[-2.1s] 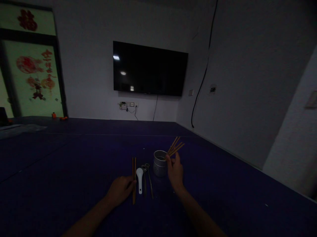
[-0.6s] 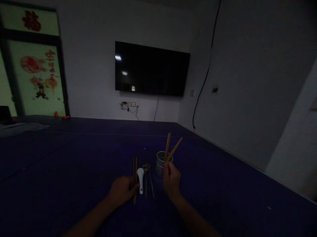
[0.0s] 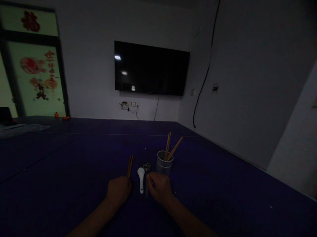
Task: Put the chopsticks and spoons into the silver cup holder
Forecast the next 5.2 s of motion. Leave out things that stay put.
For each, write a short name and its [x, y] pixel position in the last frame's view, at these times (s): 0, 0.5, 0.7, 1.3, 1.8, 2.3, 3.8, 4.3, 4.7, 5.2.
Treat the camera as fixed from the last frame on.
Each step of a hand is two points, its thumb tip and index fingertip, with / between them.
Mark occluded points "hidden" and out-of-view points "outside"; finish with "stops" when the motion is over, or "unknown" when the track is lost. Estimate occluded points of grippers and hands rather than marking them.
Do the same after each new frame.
dark brown chopsticks: [129, 171] [128, 171] [129, 171] [156, 170] [197, 171] [180, 151] [179, 149] stops
left hand: [129, 181]/[126, 187] [127, 182]/[125, 187] [127, 184]/[125, 187] [142, 191]/[140, 194] [138, 178]/[135, 184] [137, 179]/[135, 186] [138, 181]/[135, 188] stops
right hand: [148, 178]/[146, 182] [148, 178]/[145, 183] [147, 178]/[145, 183] [148, 172]/[145, 173] [181, 161]/[173, 161] [172, 153]/[172, 159] [176, 157]/[169, 158] [183, 157]/[180, 153] [146, 176]/[146, 180] [138, 192]/[144, 190]

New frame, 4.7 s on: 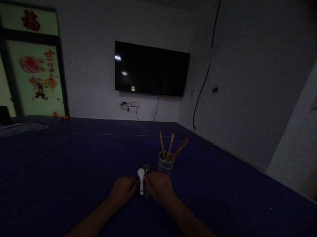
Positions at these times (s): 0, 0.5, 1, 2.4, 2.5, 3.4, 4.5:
white ceramic spoon: [141, 178] [141, 178] [140, 177] [137, 176] [137, 176] [135, 174] [129, 175]
left hand: [138, 182]/[135, 189] [138, 183]/[135, 191] [138, 184]/[136, 191] [134, 188]/[139, 185] [134, 189]/[140, 185] [134, 188]/[137, 186] [134, 186]/[136, 187]
right hand: [146, 178]/[146, 181] [138, 194]/[144, 192] [139, 192]/[143, 194] [138, 195]/[139, 193] [138, 195]/[139, 193] [138, 195]/[139, 194] [139, 187]/[139, 188]

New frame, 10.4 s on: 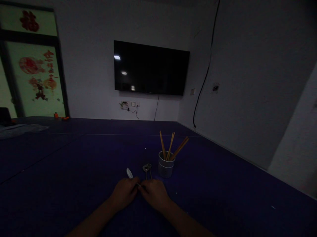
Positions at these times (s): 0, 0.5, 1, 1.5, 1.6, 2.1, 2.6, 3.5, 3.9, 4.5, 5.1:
white ceramic spoon: [130, 174] [130, 175] [130, 175] [130, 175] [129, 175] [132, 176] [167, 152] [172, 158] stops
left hand: [136, 187]/[138, 188] [136, 188]/[138, 189] [136, 187]/[138, 189] [136, 187]/[137, 189] [136, 187]/[137, 189] [136, 183]/[139, 185] [140, 185]/[146, 180] [141, 187]/[144, 189] [141, 188]/[143, 191] stops
right hand: [140, 187]/[141, 191] [140, 187]/[141, 191] [140, 187]/[141, 191] [140, 187]/[140, 191] [139, 188]/[140, 191] [141, 182]/[141, 187] [173, 157]/[172, 166] [172, 158]/[172, 163] [172, 157]/[173, 163] [150, 178]/[154, 182] [156, 180]/[155, 184]

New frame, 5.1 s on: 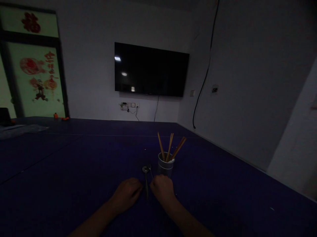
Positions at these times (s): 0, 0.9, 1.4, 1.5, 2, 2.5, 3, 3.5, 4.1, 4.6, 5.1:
metal spoon: [152, 174] [136, 184] [167, 160] [176, 160] [176, 159] [176, 160] hidden hidden hidden hidden hidden
metal spoon: [146, 181] [146, 181] [146, 181] [146, 181] [146, 181] [146, 181] [146, 181] [146, 178] [143, 180] [133, 175] [145, 178]
left hand: [140, 189]/[142, 193] [136, 185]/[142, 179] [139, 186]/[146, 172] [140, 186]/[146, 173] [139, 187]/[145, 178] [140, 187]/[146, 179] [141, 188]/[146, 181] [139, 185]/[142, 188] [138, 186]/[144, 179] [133, 178]/[137, 179] [138, 185]/[142, 170]
right hand: [156, 181]/[155, 185] [138, 193]/[131, 183] [171, 168]/[165, 167] [179, 163]/[172, 164] [177, 158]/[172, 160] [173, 159]/[171, 157] [173, 162]/[184, 153] [146, 185]/[149, 189] [147, 184]/[145, 188] [140, 186]/[134, 183] [148, 185]/[142, 186]

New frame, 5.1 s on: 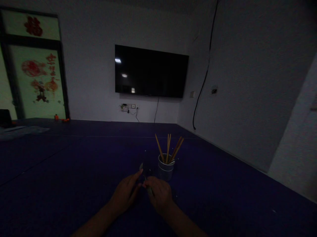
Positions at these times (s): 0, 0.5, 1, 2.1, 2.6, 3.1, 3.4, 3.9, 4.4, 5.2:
metal spoon: [146, 179] [171, 163] hidden hidden hidden hidden hidden hidden hidden hidden
left hand: [138, 187]/[142, 171] [140, 188]/[144, 172] [140, 188]/[144, 171] [135, 191]/[135, 195] [137, 193]/[138, 196] [138, 196]/[140, 199] [138, 200]/[140, 204] [135, 200]/[136, 205] [136, 197]/[138, 199] [138, 197]/[140, 198]
right hand: [148, 187]/[142, 188] [173, 161]/[171, 164] [167, 161]/[168, 162] [146, 194]/[144, 201] [146, 193]/[145, 201] [146, 203]/[145, 207] [145, 200]/[144, 206] [143, 200]/[141, 205] [144, 195]/[140, 200] [146, 194]/[142, 199]

